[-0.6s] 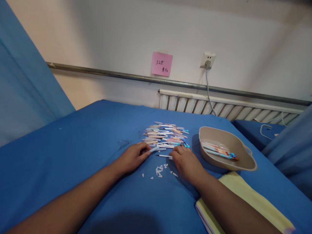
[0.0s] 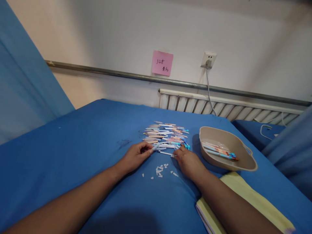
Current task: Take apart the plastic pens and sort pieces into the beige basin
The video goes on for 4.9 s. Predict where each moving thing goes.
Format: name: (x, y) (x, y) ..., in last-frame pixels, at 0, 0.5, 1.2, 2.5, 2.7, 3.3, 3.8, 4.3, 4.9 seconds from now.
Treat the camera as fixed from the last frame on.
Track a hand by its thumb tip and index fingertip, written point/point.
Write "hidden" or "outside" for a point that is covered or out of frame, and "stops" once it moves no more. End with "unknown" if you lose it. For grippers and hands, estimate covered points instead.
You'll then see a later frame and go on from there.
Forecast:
light blue pen barrel: (154, 148) (155, 151) (159, 151) (154, 149) (157, 153) (161, 160) (156, 154) stops
thin white ink refill: (166, 153) (165, 160) (166, 158) (169, 150) (168, 154) (173, 149) (176, 146) (175, 146) (168, 147)
left hand: (155, 150)/(154, 152) (157, 153)/(156, 154) (158, 154)/(158, 155) (152, 150)/(154, 150) (155, 155)/(157, 153) (160, 161)/(161, 157) (153, 152)/(155, 149) (167, 149)/(169, 147) (158, 147)/(158, 149)
right hand: (175, 156)/(174, 157) (175, 159)/(174, 160) (175, 157)/(174, 159) (179, 152)/(175, 154) (177, 155)/(173, 157) (171, 159)/(171, 160) (185, 143)/(183, 148) (184, 144)/(182, 148) (180, 149)/(178, 152)

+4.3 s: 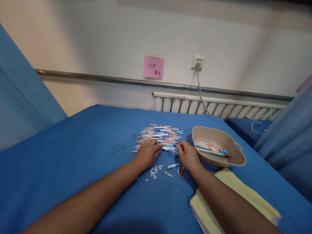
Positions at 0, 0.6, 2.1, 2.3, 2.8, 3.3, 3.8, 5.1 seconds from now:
thin white ink refill: (169, 148) (162, 150) (161, 153) (161, 155) (161, 161) (160, 162) (165, 154) hidden
left hand: (161, 152)/(163, 149) (152, 151)/(153, 152) (150, 154)/(151, 155) (151, 155)/(152, 157) (155, 159)/(155, 162) (157, 164)/(158, 155) (147, 161)/(147, 159) (153, 161)/(153, 161)
right hand: (178, 145)/(177, 149) (173, 150)/(172, 153) (172, 153)/(172, 156) (171, 154)/(170, 157) (166, 166)/(159, 160) (166, 170)/(156, 159) (169, 159)/(165, 156) (168, 161)/(162, 160)

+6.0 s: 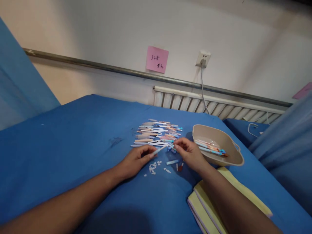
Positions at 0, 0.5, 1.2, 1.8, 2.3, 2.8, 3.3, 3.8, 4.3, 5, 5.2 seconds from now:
light blue pen barrel: (158, 150) (153, 149) (152, 154) (151, 156) (156, 155) (154, 156) (156, 156) (154, 157) (155, 160) (153, 149) (151, 151)
short light blue pen section: (172, 162) (169, 151) (165, 152) (164, 155) (166, 155) (166, 156) (166, 156) (166, 157) (164, 160) (160, 145) (158, 147)
brown pen topper: (180, 168) hidden hidden hidden hidden hidden hidden hidden hidden (180, 165) (179, 159)
left hand: (157, 156)/(159, 156) (155, 152)/(154, 151) (153, 155)/(157, 155) (156, 157)/(158, 157) (157, 153)/(152, 157) (158, 155)/(154, 157) (157, 154)/(156, 152) (157, 157)/(155, 159) (157, 161)/(158, 163) (154, 152)/(155, 152) (153, 153)/(154, 151)
right hand: (175, 147)/(173, 147) (173, 155)/(170, 152) (171, 153)/(167, 152) (168, 156)/(164, 155) (168, 156)/(165, 155) (168, 158)/(164, 157) (168, 158)/(164, 157) (168, 159)/(164, 158) (168, 158)/(167, 147) (179, 164)/(182, 165) (181, 172)/(182, 168)

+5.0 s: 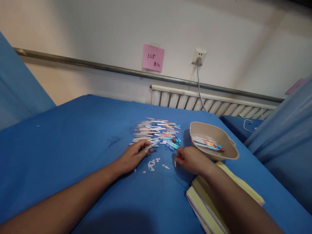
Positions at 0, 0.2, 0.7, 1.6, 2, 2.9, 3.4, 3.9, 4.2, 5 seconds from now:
light blue pen barrel: (151, 147) (149, 148) (149, 148) (151, 151) (151, 151) (154, 154) (154, 153) (155, 153) stops
short light blue pen section: (157, 142) (156, 144) (157, 145) (162, 148) (162, 148) (163, 151) stops
brown pen topper: (177, 161) (176, 155) (174, 141) (170, 146) stops
left hand: (151, 150)/(153, 149) (151, 151)/(152, 149) (152, 151)/(152, 151) (152, 154)/(155, 153) (151, 154)/(155, 153) (153, 156)/(158, 155) (153, 157)/(158, 155) (154, 156)/(158, 156) (153, 155)/(156, 156) (154, 156)/(156, 158)
right hand: (177, 160)/(179, 161) (178, 168)/(180, 165) (176, 155)/(174, 154) (172, 145)/(169, 145) (173, 145)/(169, 146) (170, 147)/(170, 153) (170, 147)/(169, 152) (174, 144)/(169, 141) (172, 147)/(170, 145) (172, 147)/(167, 152)

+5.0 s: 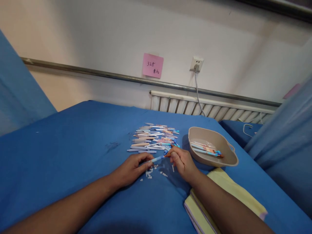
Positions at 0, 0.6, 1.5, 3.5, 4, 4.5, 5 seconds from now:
light blue pen barrel: (155, 160) (201, 131) (213, 146) (206, 153) stops
short light blue pen section: (162, 157) (210, 128) hidden hidden hidden hidden hidden
brown pen topper: (168, 154) (219, 125) hidden hidden hidden hidden hidden
brown pen topper: hidden hidden hidden (181, 162) (182, 162) (158, 160) (158, 160)
small white plastic pen bits: (151, 172) (151, 172) (151, 172) (151, 172) (151, 172) (154, 169) (158, 169)
left hand: (153, 163)/(154, 165) (203, 134)/(200, 134) (206, 150)/(205, 150) (138, 148)/(139, 148) (141, 181)/(145, 170) (153, 170)/(155, 162) (156, 172)/(156, 170)
right hand: (170, 153)/(166, 158) (161, 157)/(162, 161) (161, 162)/(155, 151) unknown

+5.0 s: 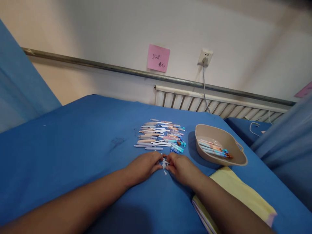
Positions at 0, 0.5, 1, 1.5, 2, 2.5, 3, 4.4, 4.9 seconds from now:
thin white ink refill: hidden hidden hidden hidden (162, 145) (166, 140) (166, 139) (168, 141) (168, 142)
left hand: (163, 169)/(162, 166) (162, 166)/(164, 156) (148, 147)/(151, 146) (149, 151)/(151, 147) (149, 150)/(149, 148) (150, 146)/(152, 142) (151, 142)/(152, 142) (150, 141)/(151, 142) (152, 146)/(154, 144)
right hand: (168, 168)/(167, 165) (166, 169)/(167, 161) (176, 148)/(173, 148) (168, 149)/(164, 146) (170, 150)/(167, 149) (172, 147)/(169, 145) (173, 143)/(172, 145) (176, 141)/(176, 143) (176, 141)/(176, 143)

